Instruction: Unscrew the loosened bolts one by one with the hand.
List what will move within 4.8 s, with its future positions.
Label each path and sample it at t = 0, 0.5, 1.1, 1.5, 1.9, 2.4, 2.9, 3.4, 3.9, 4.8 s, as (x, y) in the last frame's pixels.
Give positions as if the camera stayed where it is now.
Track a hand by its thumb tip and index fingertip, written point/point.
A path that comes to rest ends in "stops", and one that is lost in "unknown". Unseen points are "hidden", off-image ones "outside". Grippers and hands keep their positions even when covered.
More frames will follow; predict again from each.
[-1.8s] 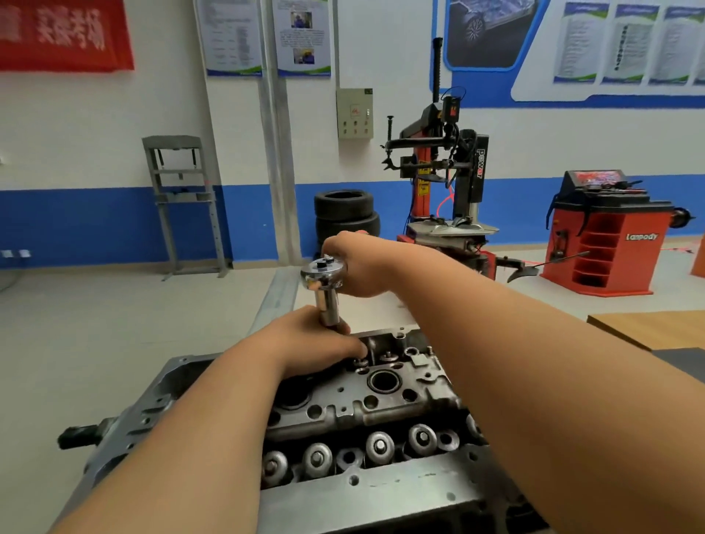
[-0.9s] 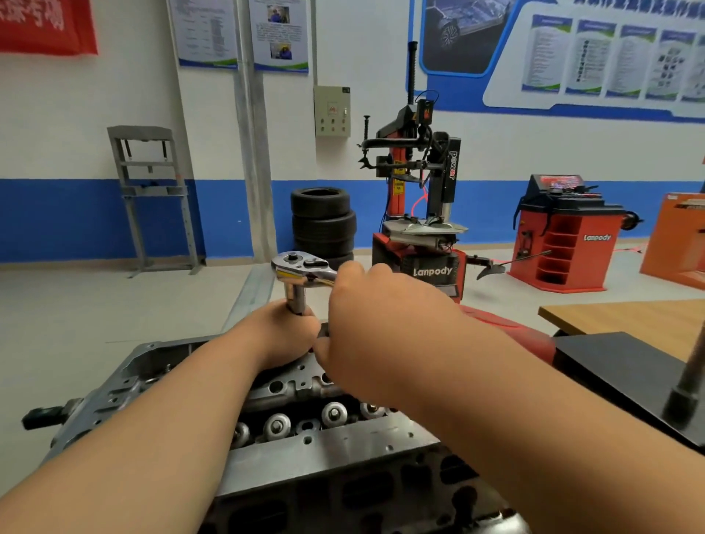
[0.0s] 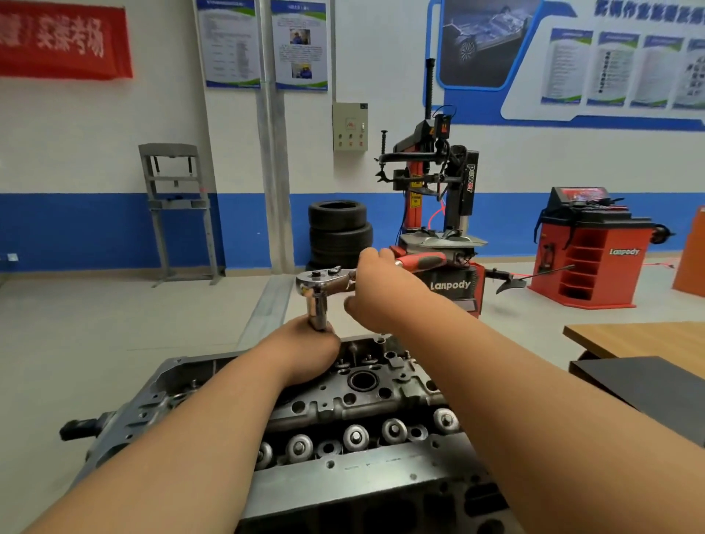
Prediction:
red-handled ratchet wrench with socket bit: (369, 272) (421, 308) (324, 271) (418, 295) (417, 290) (336, 266) (413, 309) (318, 271) (413, 292) (352, 266)
left hand: (326, 341)/(335, 351) (328, 341)/(326, 356) (327, 344)/(328, 356) (328, 339)/(336, 353) (335, 336)/(333, 356) (328, 333)/(325, 349) (346, 334)/(348, 340) (326, 307)/(330, 308) (337, 308)/(339, 308) (331, 305)/(334, 305)
right hand: (355, 300)/(362, 272) (364, 337)/(376, 304) (319, 284)/(320, 271) (375, 336)/(383, 283) (374, 306)/(381, 283) (324, 290)/(319, 267) (386, 335)/(365, 296) (323, 295)/(310, 266) (397, 312)/(394, 299) (369, 291)/(349, 263)

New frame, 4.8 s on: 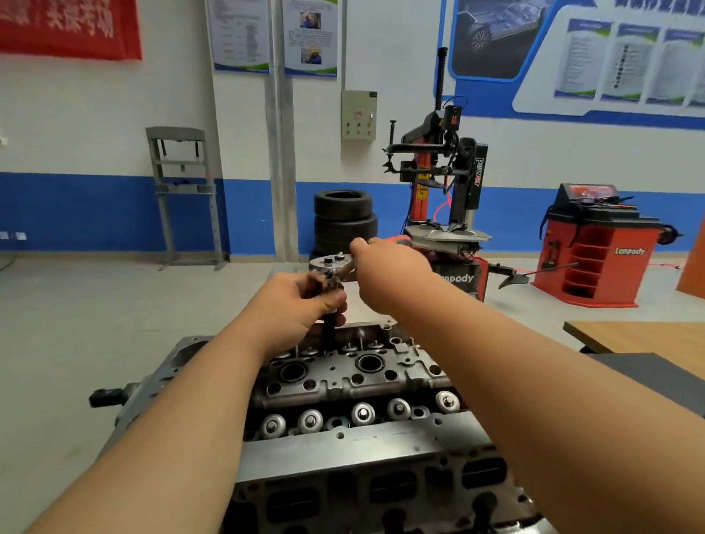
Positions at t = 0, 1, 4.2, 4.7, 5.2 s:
red-handled ratchet wrench with socket bit: (361, 255) (342, 261) (331, 266) (181, 292) (276, 253)
left hand: (340, 292)/(344, 292) (343, 305)/(343, 304) (344, 311)/(337, 336) unknown
right hand: (377, 280)/(358, 252) (354, 273)/(330, 250) (335, 261)/(350, 267) (207, 308)/(219, 306) (280, 263)/(304, 264)

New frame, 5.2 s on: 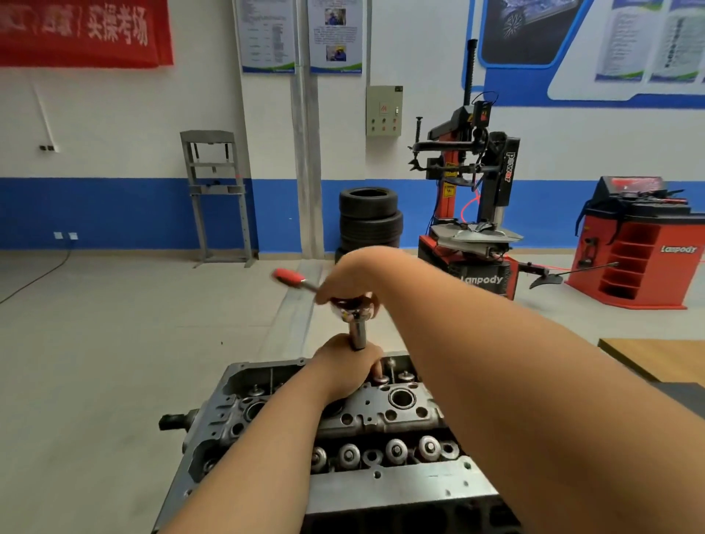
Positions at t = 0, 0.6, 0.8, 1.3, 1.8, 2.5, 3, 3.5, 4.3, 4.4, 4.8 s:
red-handled ratchet wrench with socket bit: (314, 290) (274, 311) (268, 361) (315, 286) (267, 331) (266, 360) (335, 273) (272, 372) (329, 283) (287, 302) (299, 389)
left hand: (379, 347)/(378, 375) (368, 354)/(368, 372) (372, 342)/(377, 359) (368, 354)/(364, 360) (375, 342)/(375, 341) (367, 347)/(368, 357) (378, 345)/(360, 353) (367, 349)/(366, 358) (371, 343)/(364, 343) (369, 340)/(365, 336) (372, 344)/(371, 365)
right hand: (317, 299)/(340, 300) (307, 321)/(325, 322) (318, 344)/(326, 317) (343, 308)/(349, 309) (315, 320)/(334, 306) (330, 326)/(319, 323) (344, 293)/(341, 285) (347, 323)/(338, 324) (334, 302)/(343, 296) (325, 316)/(337, 308) (347, 333)/(326, 320)

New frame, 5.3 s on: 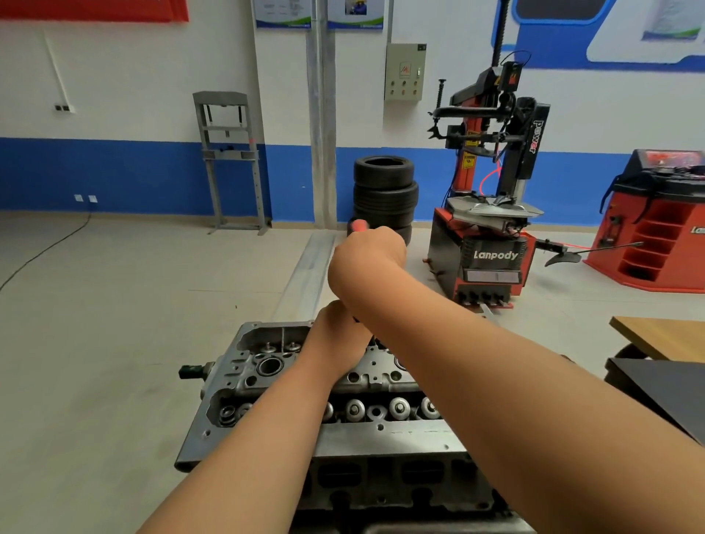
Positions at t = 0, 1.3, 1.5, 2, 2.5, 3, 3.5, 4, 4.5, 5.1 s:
red-handled ratchet wrench with socket bit: (360, 231) (273, 290) (270, 298) (328, 248) (291, 338) (334, 249) (273, 296) (270, 296) (368, 303) (281, 311)
left hand: (358, 318)/(355, 325) (378, 315)/(371, 329) (380, 315)/(374, 330) (361, 323)/(365, 336) (375, 315)/(378, 312) (377, 317)/(368, 329) (386, 316)/(371, 315) (375, 314)/(377, 312) (378, 313)/(362, 323) (387, 316)/(373, 323)
right hand: (360, 275)/(356, 265) (322, 288)/(349, 276) (323, 293)/(341, 274) (359, 268)/(365, 269) (330, 310)/(336, 280) (352, 269)/(353, 264) (340, 290)/(357, 279) (341, 294)/(347, 287) (365, 266)/(362, 259) (354, 293)/(365, 288)

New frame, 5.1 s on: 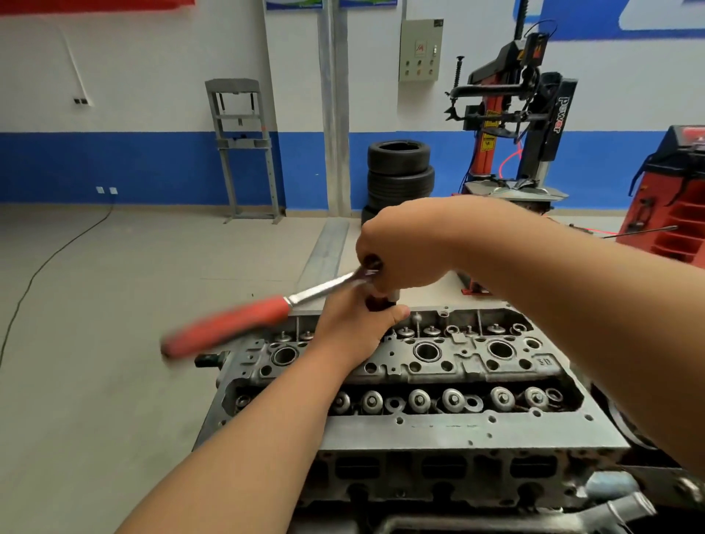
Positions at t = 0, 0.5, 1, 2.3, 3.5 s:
red-handled ratchet wrench with socket bit: (295, 299) (281, 284) (366, 221) (288, 264) (242, 205)
left hand: (405, 305)/(390, 312) (395, 302)/(399, 296) (396, 299)/(381, 308) (392, 299)/(385, 317) (357, 268)/(357, 272)
right hand: (371, 280)/(382, 275) (359, 277)/(359, 268) (372, 253)/(374, 242) (370, 253)/(377, 258) (331, 221)/(340, 222)

